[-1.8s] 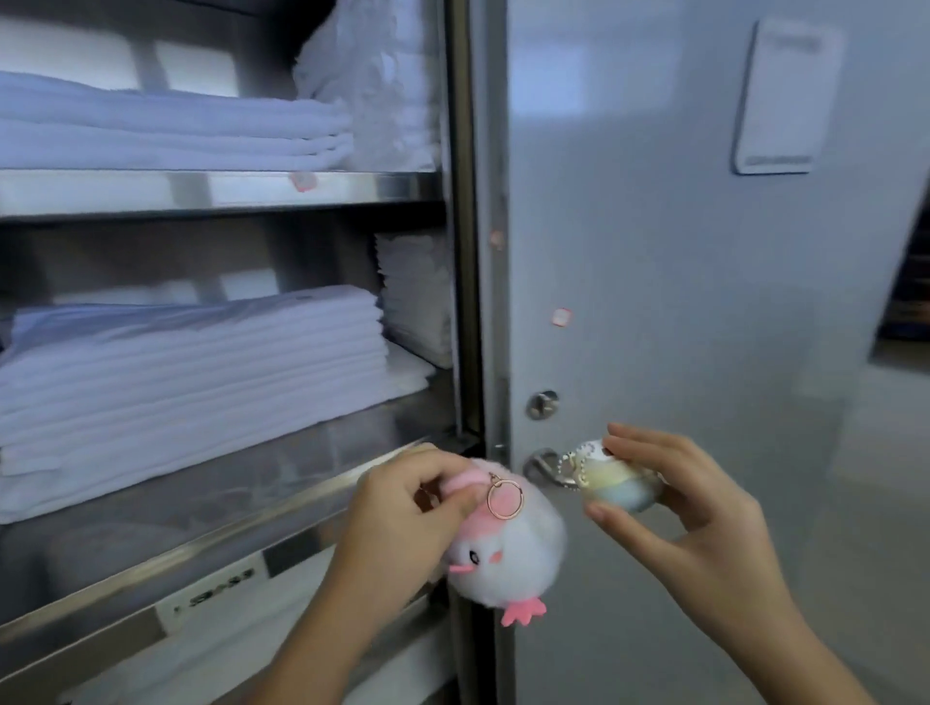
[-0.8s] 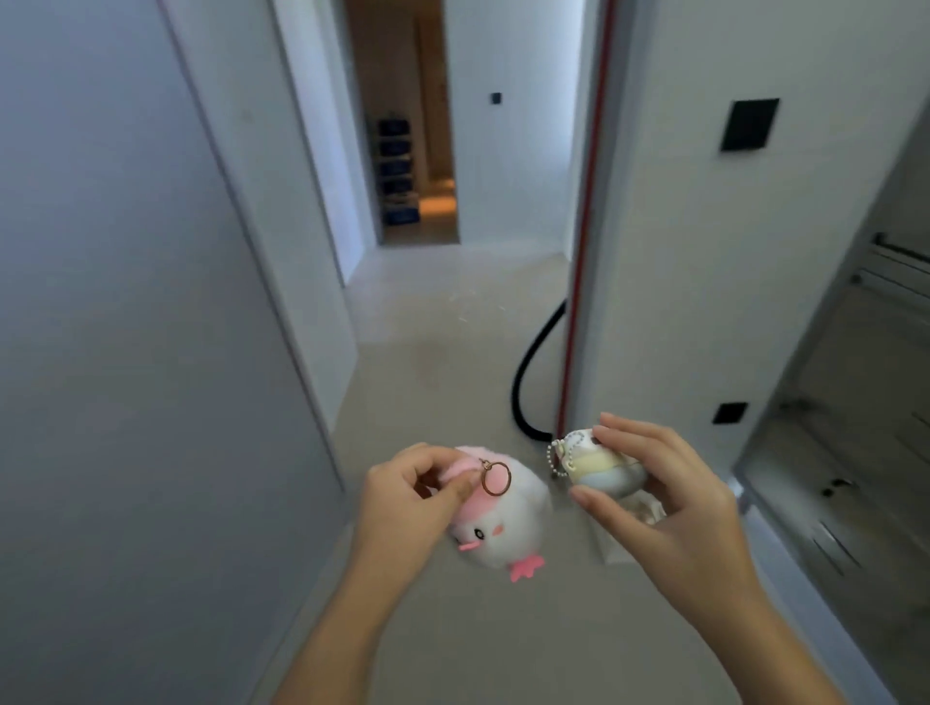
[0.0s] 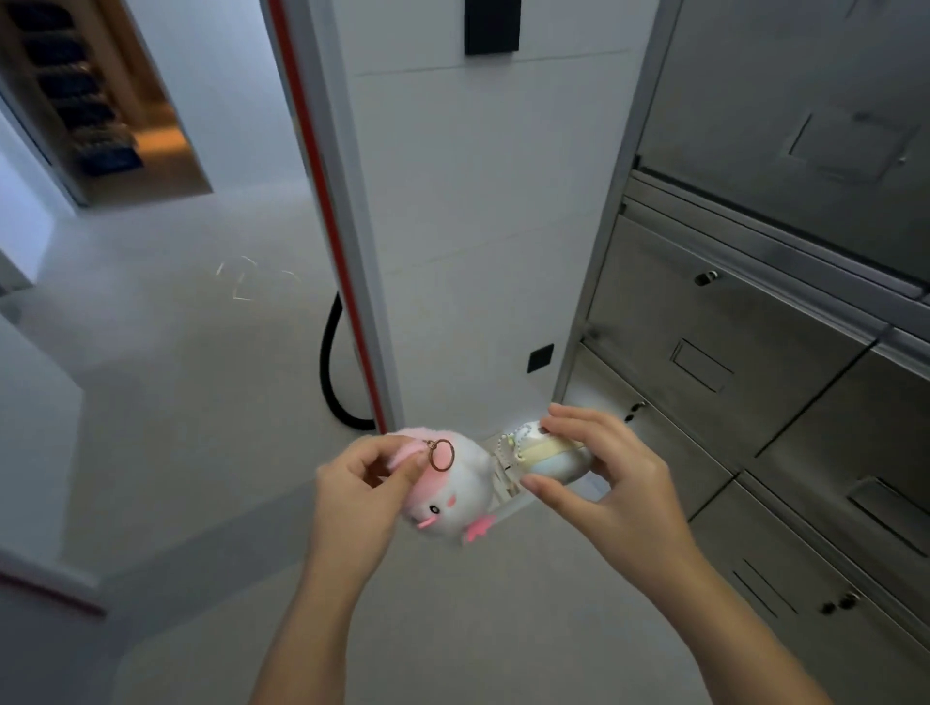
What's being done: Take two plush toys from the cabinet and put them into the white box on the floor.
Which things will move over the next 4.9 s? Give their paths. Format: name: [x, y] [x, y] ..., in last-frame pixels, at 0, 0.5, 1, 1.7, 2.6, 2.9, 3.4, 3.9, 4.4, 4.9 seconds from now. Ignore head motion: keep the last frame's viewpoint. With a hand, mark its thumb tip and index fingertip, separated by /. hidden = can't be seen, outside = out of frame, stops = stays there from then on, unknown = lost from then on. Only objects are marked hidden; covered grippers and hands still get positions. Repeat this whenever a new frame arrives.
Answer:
pink and white plush bird: [448, 484] [489, 381] [533, 359] [461, 432] [448, 503] [446, 509] [444, 507] [445, 511] [458, 500] [485, 485]
small pastel cupcake plush keychain: [551, 454] [564, 335] [578, 314] [502, 420] [476, 501] [473, 506] [475, 516] stops
left hand: [423, 457]/[424, 455] [468, 377]/[474, 368] [506, 365]/[510, 359] [449, 434]/[449, 431] [437, 504]/[437, 501] [436, 512]/[437, 508] [435, 509]/[436, 505] [435, 514]/[436, 509] [446, 501]/[447, 498] [476, 484]/[477, 481]
right hand: [522, 483]/[535, 427] [548, 363]/[549, 334] [568, 340]/[560, 318] [496, 433]/[494, 419] [474, 512]/[468, 500] [473, 517]/[467, 506] [476, 518]/[469, 512] [484, 517]/[475, 515] [488, 508]/[478, 502] [515, 478]/[509, 465]

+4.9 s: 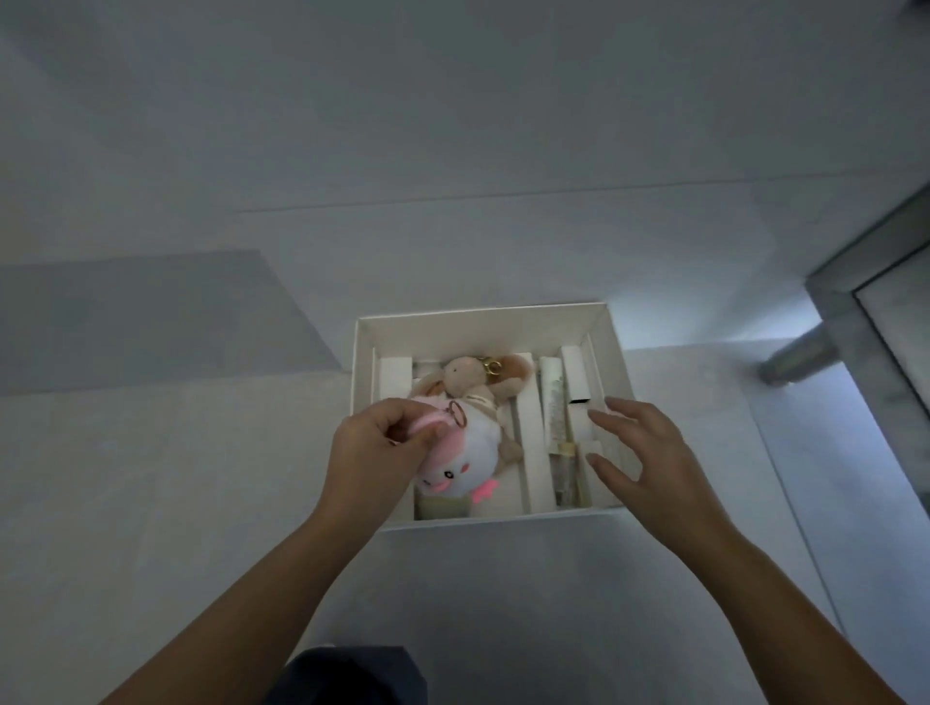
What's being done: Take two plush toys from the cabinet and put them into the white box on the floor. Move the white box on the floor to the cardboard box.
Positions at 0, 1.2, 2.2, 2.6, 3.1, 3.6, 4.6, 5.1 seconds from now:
pink and white plush bird: [458, 448] [421, 567] stops
open white box: [491, 416] [491, 416] [491, 418] [476, 439] [389, 458] [318, 442] hidden hidden
left hand: [440, 423]/[443, 418] [438, 452]/[437, 430] [358, 437]/[353, 405] [335, 456]/[329, 424] [220, 495]/[209, 459] [116, 495]/[104, 457] unknown
right hand: [586, 456]/[586, 406] [619, 451]/[627, 402] [626, 414]/[624, 371] [617, 436]/[609, 392] [550, 440]/[538, 391] [504, 410]/[486, 356] unknown

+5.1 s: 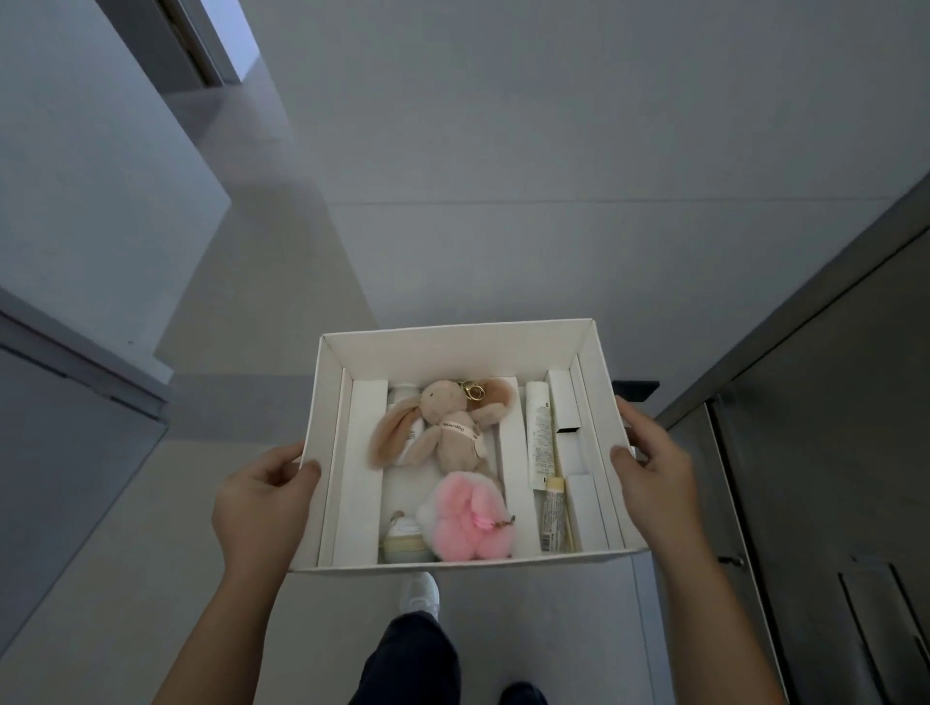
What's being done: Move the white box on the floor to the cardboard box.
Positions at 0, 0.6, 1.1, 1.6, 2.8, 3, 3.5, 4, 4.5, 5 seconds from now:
open white box: [465, 448] [476, 539] [473, 660] outside hidden hidden hidden hidden hidden hidden
left hand: [311, 462]/[314, 442] [234, 573]/[229, 547] outside outside unknown
right hand: [614, 447]/[606, 394] [706, 505]/[690, 430] [736, 530]/[709, 442] [675, 671]/[627, 614] unknown

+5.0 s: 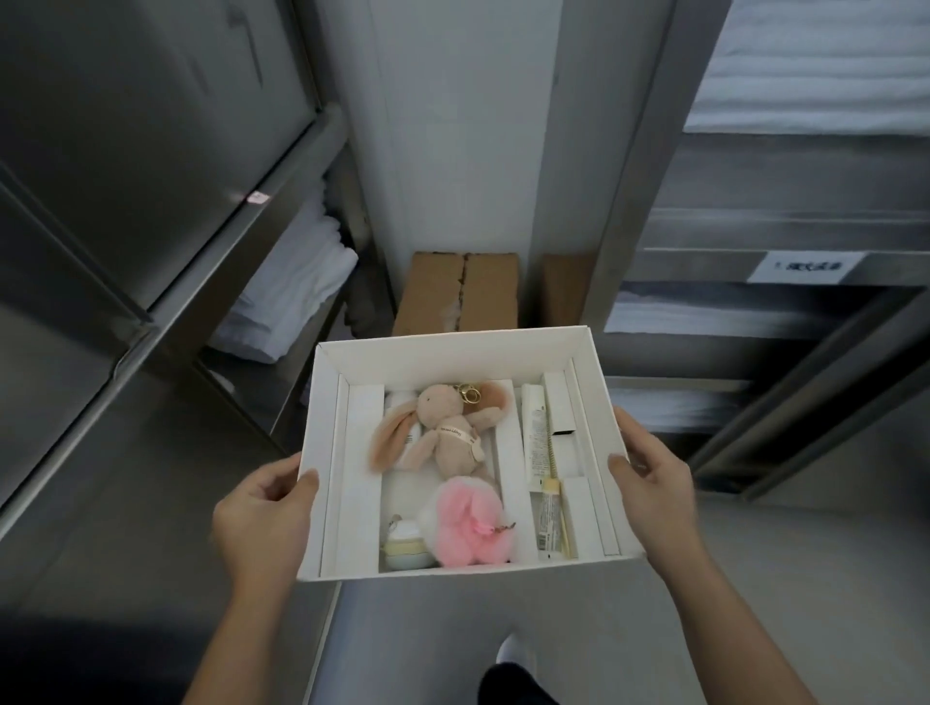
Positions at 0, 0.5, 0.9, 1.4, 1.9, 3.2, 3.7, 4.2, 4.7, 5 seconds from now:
open white box: [464, 455] [451, 366] [418, 315] [438, 296] [450, 304] [449, 302] [452, 297] [455, 269] [458, 247] [459, 237]
left hand: [312, 474]/[309, 455] [330, 383]/[331, 365] [320, 324]/[321, 314] [361, 304]/[361, 300] [383, 309]/[383, 307] [387, 340]/[378, 329] [391, 330]/[381, 324] [399, 298]/[390, 294] [407, 276]/[396, 272] [409, 265]/[399, 262]
right hand: [606, 454]/[600, 402] [555, 362]/[557, 332] [503, 317]/[508, 295] [509, 296]/[514, 282] [514, 307]/[517, 294] [504, 341]/[516, 325] [502, 332]/[522, 318] [503, 298]/[521, 287] [505, 271]/[521, 262] [505, 262]/[521, 252]

